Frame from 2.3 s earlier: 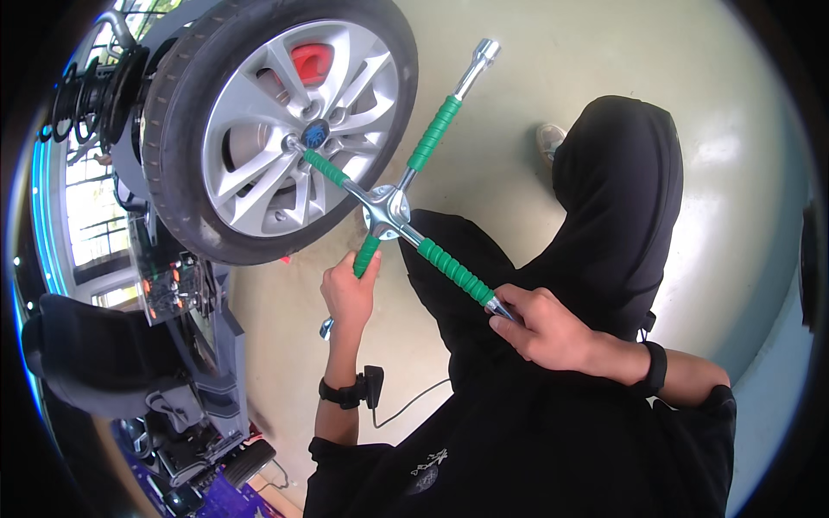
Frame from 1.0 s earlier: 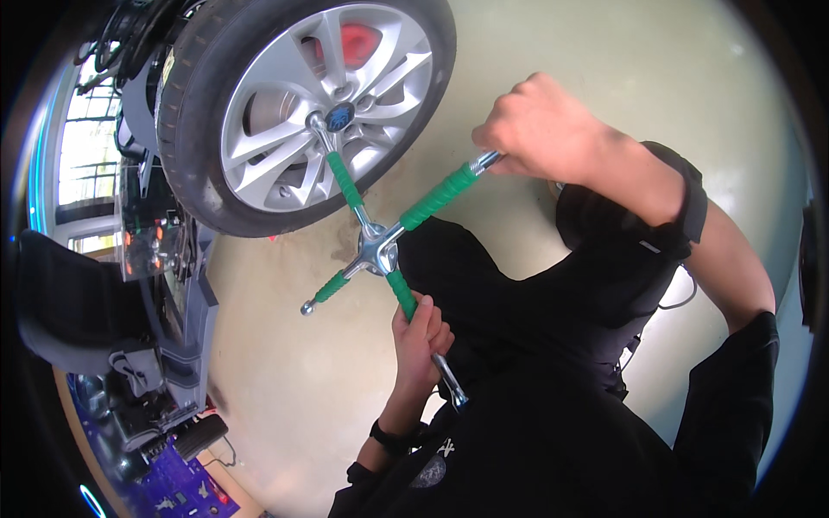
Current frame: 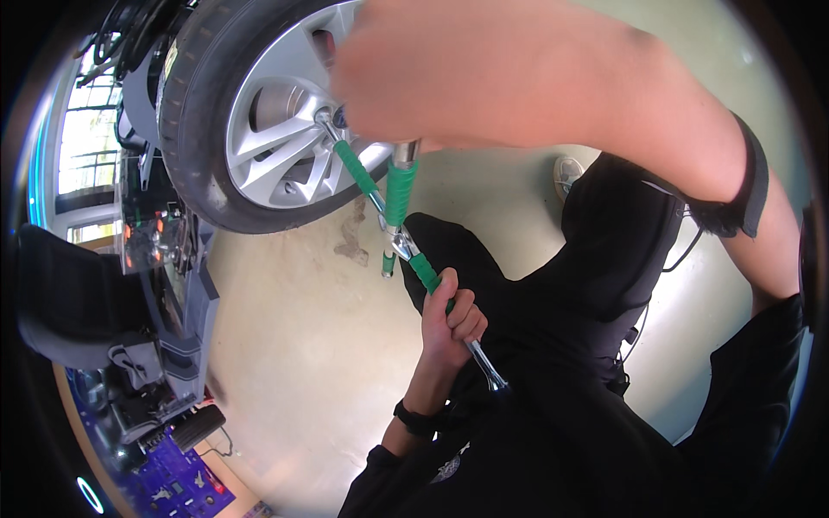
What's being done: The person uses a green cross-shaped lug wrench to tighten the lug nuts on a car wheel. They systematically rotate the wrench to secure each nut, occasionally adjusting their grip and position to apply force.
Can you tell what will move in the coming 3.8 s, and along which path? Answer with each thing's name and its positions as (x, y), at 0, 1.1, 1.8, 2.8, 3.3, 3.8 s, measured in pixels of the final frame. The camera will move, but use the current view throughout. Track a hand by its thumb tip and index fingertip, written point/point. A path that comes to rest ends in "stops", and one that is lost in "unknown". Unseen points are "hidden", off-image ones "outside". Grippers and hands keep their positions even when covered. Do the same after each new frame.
green cross-shaped lug wrench: (399, 240) (412, 236) (443, 228) (384, 256) (406, 240) (416, 213)
left hand: (444, 276)/(447, 296) (457, 260)/(461, 284) (427, 264)/(413, 246) (415, 304)/(420, 318) (432, 274)/(444, 290) (461, 241)/(470, 260)
right hand: (444, 113)/(456, 89) (509, 360)/(519, 329) (530, 331)/(536, 324) (504, 196)/(512, 178) (495, 150)/(493, 142) (508, 124)/(524, 91)

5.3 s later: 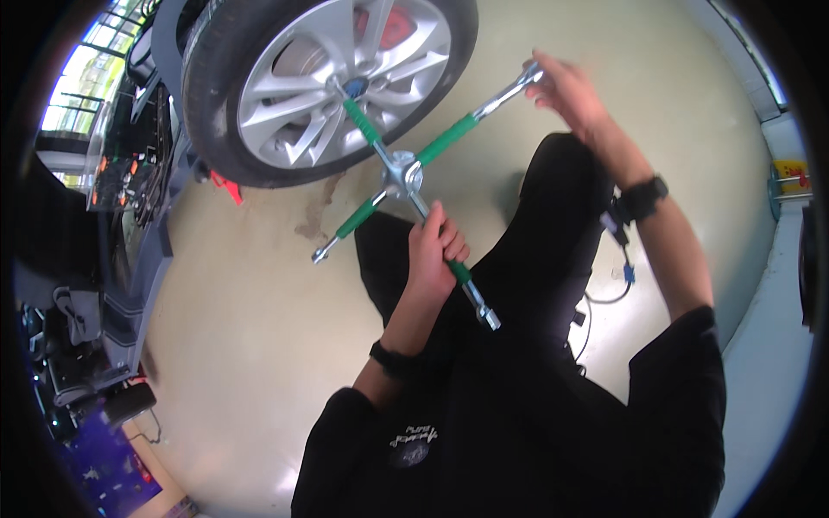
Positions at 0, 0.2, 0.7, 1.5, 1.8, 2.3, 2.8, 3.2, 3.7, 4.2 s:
green cross-shaped lug wrench: (403, 175) (405, 174) (416, 171) (405, 243) (362, 216) (383, 191) (392, 182) (401, 182) (403, 177) (407, 179)
left hand: (437, 203)/(444, 223) (432, 204)/(441, 224) (450, 226)/(449, 224) (418, 316)/(412, 330) (398, 286)/(395, 306) (420, 249)/(422, 274) (442, 228)/(446, 255) (455, 222)/(456, 249) (446, 221)/(449, 243) (359, 221)/(358, 228)
right hand: (537, 55)/(527, 69) (529, 77)/(515, 51) (468, 270)/(474, 261) (526, 261)/(543, 247) (477, 185)/(490, 170) (476, 134)/(480, 134) (483, 125)/(488, 100) (489, 128)/(498, 103) (495, 119)/(497, 99) (499, 107)/(500, 90)

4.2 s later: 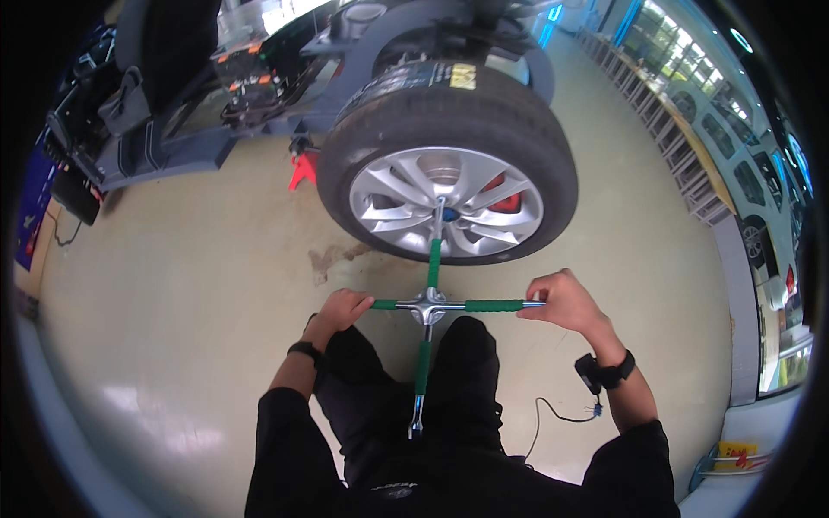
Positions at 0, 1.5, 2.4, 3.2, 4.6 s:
green cross-shaped lug wrench: (429, 307) (432, 312) (443, 322) (451, 331) (448, 331)
left hand: (370, 301)/(364, 303) (362, 319)/(361, 316) (376, 325)/(373, 323) (380, 330)/(372, 329) (390, 339)/(390, 340)
right hand: (523, 313)/(532, 302) (594, 281)/(585, 308) (603, 294)/(592, 315) (617, 311)/(605, 329) (602, 312)/(593, 320)

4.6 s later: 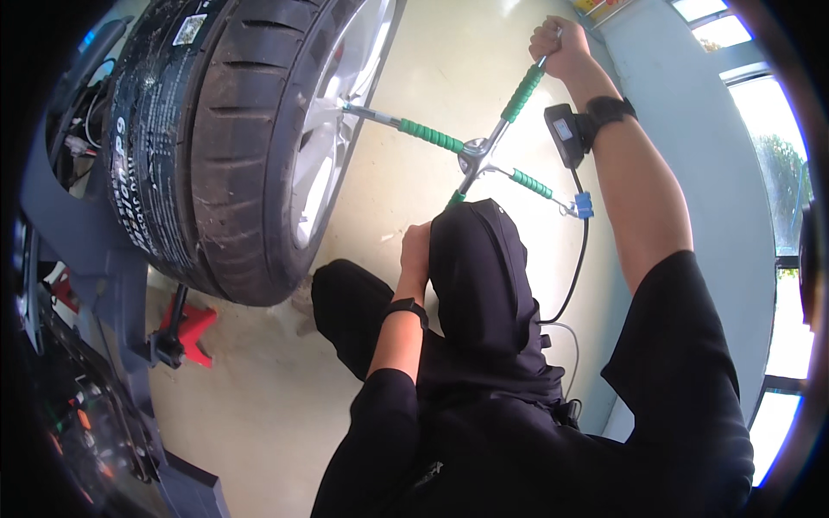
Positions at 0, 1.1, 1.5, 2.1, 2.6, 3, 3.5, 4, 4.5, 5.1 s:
green cross-shaped lug wrench: (478, 158) (517, 165) (478, 168) (484, 166) (481, 166) (482, 166) (487, 167) (481, 166) (487, 165) (500, 160)
left hand: (442, 233)/(439, 233) (434, 200)/(411, 178) (557, 43)/(547, 63) (553, 46)/(550, 70) (557, 40)/(554, 65) (553, 36)/(553, 56) (565, 45)/(561, 68) (563, 45)/(558, 71) (579, 52)/(572, 78) (481, 296)/(474, 303)
right hand: (547, 20)/(558, 30) (572, 41)/(555, 69) (522, 195)/(515, 162) (527, 212)/(534, 218) (527, 213)/(538, 219) (529, 212)/(542, 218) (529, 211)/(540, 218) (525, 212)/(535, 220) (525, 210)/(533, 212) (543, 207)/(555, 213)

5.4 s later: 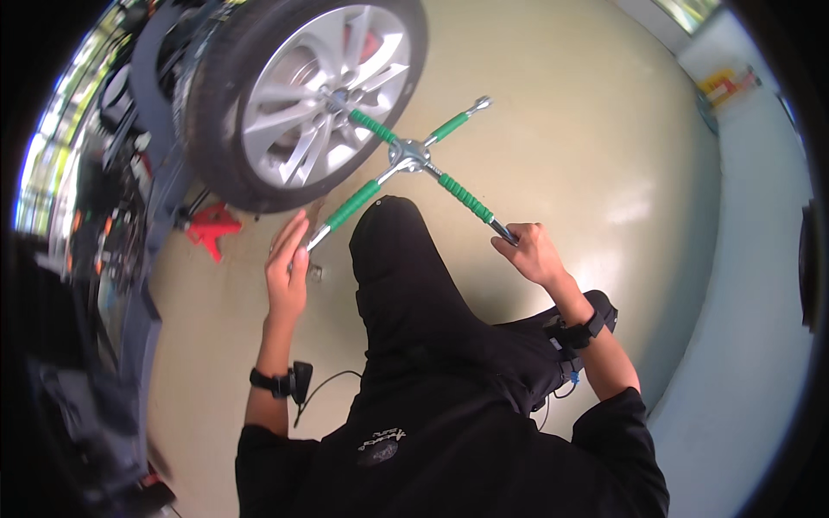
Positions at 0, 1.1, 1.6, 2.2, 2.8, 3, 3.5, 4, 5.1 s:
left hand: (304, 249)/(309, 227) (401, 242)/(374, 215) (444, 272)/(433, 241) (402, 278)/(387, 267) (460, 449)/(441, 440) (435, 452)/(435, 457) (423, 451)/(418, 470) (422, 423)/(409, 436) (420, 388)/(413, 377)
right hand: (498, 240)/(515, 249) (500, 231)/(503, 249) (496, 238)/(504, 256) (497, 238)/(506, 253) (498, 236)/(509, 251) (501, 237)/(502, 250) (561, 366)/(550, 357) (582, 364)/(569, 355) (544, 227)/(536, 228)

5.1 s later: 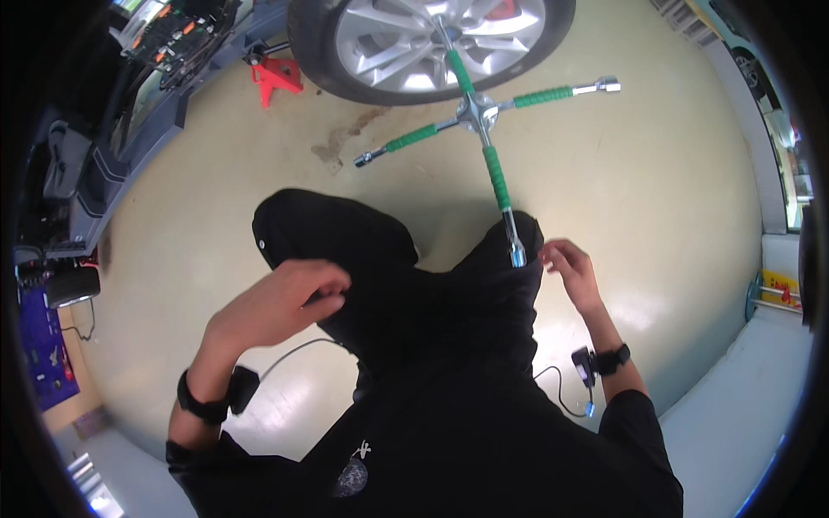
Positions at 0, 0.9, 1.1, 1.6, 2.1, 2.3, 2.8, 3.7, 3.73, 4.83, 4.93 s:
green cross-shaped lug wrench: (477, 113) (468, 122) (502, 83) (477, 108) (480, 115) (472, 115) (479, 115) (475, 122) (475, 122) (469, 118) (471, 115)
left hand: (340, 299)/(343, 287) (465, 182)/(456, 163) (441, 210)/(441, 205) (424, 116)/(425, 79) (480, 204)/(472, 191) (513, 225)/(514, 231) (529, 227)/(529, 237) (508, 206)/(503, 177) (508, 200)/(505, 160) (459, 159)/(464, 105) (529, 160)/(564, 116)
right hand: (550, 250)/(544, 248) (462, 42)/(456, 1) (392, 104)/(385, 29) (491, 248)/(478, 255) (499, 242)/(495, 240) (529, 215)/(509, 217) (616, 87)/(595, 80) (526, 232)/(506, 232) (519, 236)/(497, 238) (491, 246)/(484, 234) (492, 244)/(481, 233)

